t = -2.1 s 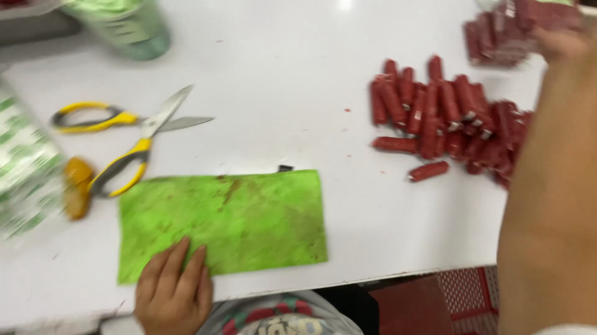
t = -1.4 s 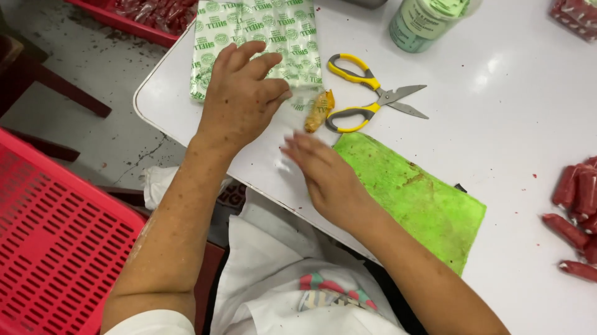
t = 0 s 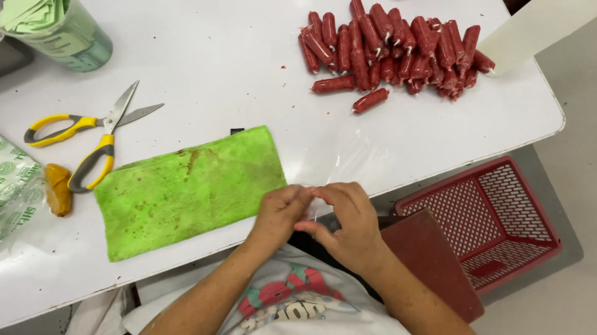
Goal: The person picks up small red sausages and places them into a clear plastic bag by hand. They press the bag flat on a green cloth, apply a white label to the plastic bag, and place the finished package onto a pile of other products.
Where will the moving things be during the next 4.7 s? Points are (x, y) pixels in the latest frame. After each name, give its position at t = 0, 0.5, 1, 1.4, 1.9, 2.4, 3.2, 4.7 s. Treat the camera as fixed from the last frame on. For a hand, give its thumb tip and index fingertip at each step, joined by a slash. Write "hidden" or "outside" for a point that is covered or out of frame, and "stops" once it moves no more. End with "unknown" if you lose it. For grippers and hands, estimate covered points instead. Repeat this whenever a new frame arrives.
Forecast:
clear plastic bag: (338, 172) (381, 146) (374, 146) (386, 147) (373, 142) (372, 145) (361, 139) (351, 138)
small red sausage: (334, 85) (345, 82) (293, 86) (272, 84) (272, 84) (272, 84) (272, 84) (218, 185)
small red sausage: (370, 100) (370, 100) (370, 100) (380, 97) (287, 99) (287, 99) (287, 99) (235, 212)
small red sausage: (360, 70) (360, 70) (360, 70) (360, 70) (360, 70) (322, 73) (265, 121) (251, 190)
left hand: (312, 188)/(308, 211) (353, 96)/(344, 85) (299, 92)/(296, 80) (372, 106)/(377, 97) (351, 87)/(343, 64) (315, 93)/(328, 64) (318, 67)/(326, 56) (226, 212)/(238, 163)
right hand: (300, 223)/(315, 187) (376, 183)/(374, 178) (353, 179)/(347, 177) (361, 178)/(351, 179) (349, 184)/(348, 175) (351, 187)/(350, 174) (358, 192)/(342, 177) (364, 178)/(343, 158)

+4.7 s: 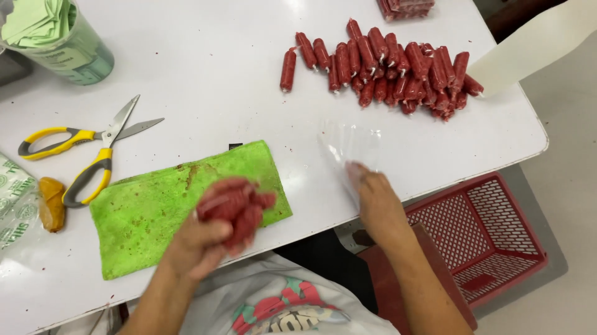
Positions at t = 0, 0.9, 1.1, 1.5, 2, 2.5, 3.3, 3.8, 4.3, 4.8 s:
clear plastic bag: (351, 154) (280, 169) (272, 181) (251, 188) (245, 189) (232, 190) (232, 197) (232, 193) stops
small red sausage: hidden hidden hidden hidden hidden hidden hidden hidden (336, 23) (314, 76)
left hand: (231, 227)/(243, 178) (251, 237)/(235, 205) (247, 231)/(243, 197) (239, 227)/(217, 197) (219, 250)/(222, 200) (230, 205)/(225, 175) (219, 200)/(217, 194) (217, 217)/(215, 216) (170, 231)/(187, 208) (170, 207)/(168, 182)
right hand: (364, 193)/(343, 173) (259, 224)/(226, 183) (259, 226)/(226, 190) (229, 228)/(196, 205) (234, 231)/(201, 204) (221, 233)/(181, 210) (248, 187)/(246, 180) (242, 178)/(231, 174) (331, 29)/(325, 18) (316, 72)/(310, 45)

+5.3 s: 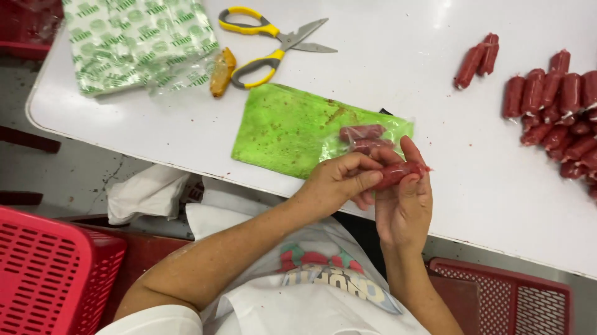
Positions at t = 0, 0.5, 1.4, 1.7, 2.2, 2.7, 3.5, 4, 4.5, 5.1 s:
clear plastic bag: (364, 140) (364, 140) (364, 140) (364, 140) (364, 140) (364, 140) (373, 159) (373, 158) (373, 157) (394, 158)
small red sausage: (396, 174) (376, 175) (352, 205) (353, 205) (374, 200) (292, 171) (334, 159) (340, 162) (351, 155) hidden
small yellow wrapped tool: (222, 72) (226, 63) (347, 197) (354, 198) (214, 50) (238, 47) stops
left hand: (379, 172)/(382, 166) (233, 73)/(214, 70) (361, 207)/(356, 176) (361, 207)/(362, 175) (278, 70)/(272, 39) (298, 183)/(296, 160) (334, 166)/(336, 150) (344, 169)/(349, 153) (332, 166)/(329, 160) (339, 182)/(335, 171)
right hand: (419, 174)/(411, 139) (404, 158)/(368, 139) (380, 178)/(344, 161) (382, 179)/(351, 160) (407, 183)/(391, 175) (383, 228)/(394, 188) (395, 176)/(409, 147) (391, 174)/(400, 144) (423, 142)/(420, 114) (419, 180)/(458, 149)

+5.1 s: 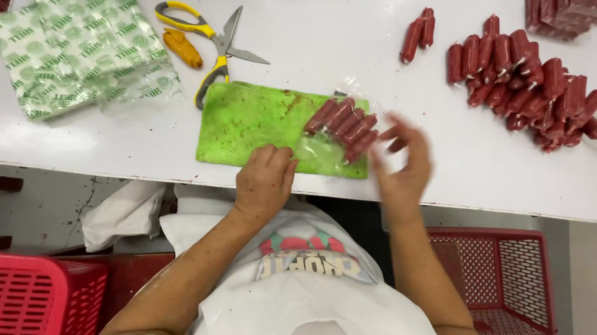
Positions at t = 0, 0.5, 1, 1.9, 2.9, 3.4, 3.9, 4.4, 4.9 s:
clear plastic bag: (338, 130) (346, 129) (346, 126) (342, 123) (340, 126) (348, 119) (354, 125) (330, 131) (325, 135)
left hand: (299, 164)/(293, 155) (314, 146)/(317, 137) (315, 169)/(313, 135) (307, 154)/(297, 143) (306, 170)/(305, 158) (352, 142)/(353, 140) (341, 136)/(338, 134) (290, 124)/(269, 96) (309, 114)/(267, 95)
right hand: (362, 147)/(390, 113) (350, 161)/(351, 128) (340, 157)/(329, 131) (327, 153)/(313, 131) (354, 160)/(347, 135) (352, 179)/(354, 177) (332, 184)/(335, 176) (335, 154)/(356, 116) (325, 160)/(340, 112)

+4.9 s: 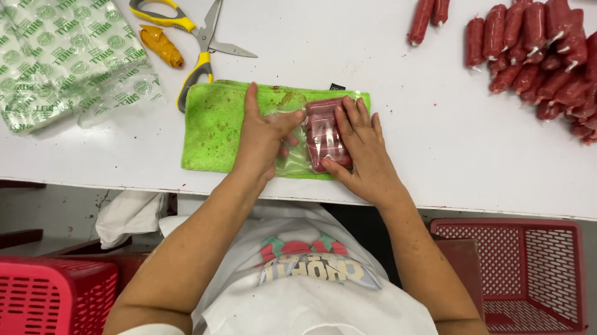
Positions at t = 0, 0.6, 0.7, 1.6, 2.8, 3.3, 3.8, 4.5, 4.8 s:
clear plastic bag: (315, 138) (307, 138) (308, 139) (319, 137) (305, 133) (306, 134) (309, 133) (309, 136) (302, 129)
pale paper label: hidden hidden hidden hidden hidden hidden outside outside (223, 78)
left hand: (298, 114)/(253, 91) (208, 135)/(204, 116) (222, 152)/(216, 119) (319, 156)/(320, 85) (269, 145)/(258, 141) outside outside outside (213, 73)/(205, 78)
right hand: (318, 163)/(334, 109) (318, 164)/(339, 106) (317, 169)/(343, 105) (334, 174)/(350, 111) (295, 170)/(324, 109) (358, 114)/(355, 97) (358, 113)/(353, 101) (352, 117)/(349, 101) (320, 164)/(329, 96)

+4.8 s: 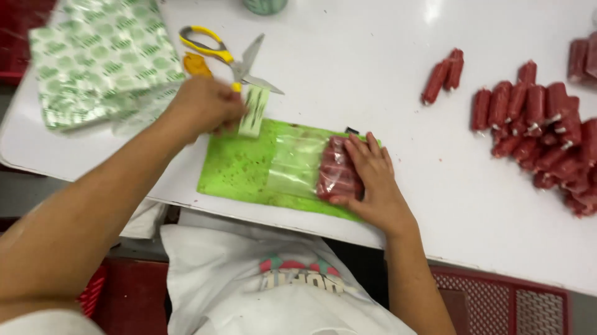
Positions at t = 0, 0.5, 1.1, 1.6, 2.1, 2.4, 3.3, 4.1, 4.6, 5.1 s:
clear plastic bag: (319, 167) (333, 171) (329, 171) (339, 172) (345, 180) (351, 191) outside outside stops
pale paper label: (254, 111) (326, 170) (343, 167) hidden hidden hidden outside outside stops
pile of loose red sausages: (541, 130) (541, 130) (541, 130) (541, 130) (541, 130) (541, 130) (541, 130) (541, 130) (551, 140) (478, 103)
left hand: (245, 105)/(237, 108) (317, 171)/(314, 168) (287, 171)/(293, 174) (295, 211)/(280, 143) (323, 173)/(314, 138) (325, 199)/(349, 184) (317, 177)/(326, 158) stops
right hand: (331, 203)/(348, 142) (334, 209)/(357, 140) (338, 132)/(333, 123) (371, 156)/(372, 157) (371, 181)/(392, 154) (373, 189)/(372, 149) outside outside outside (561, 118)/(575, 109)

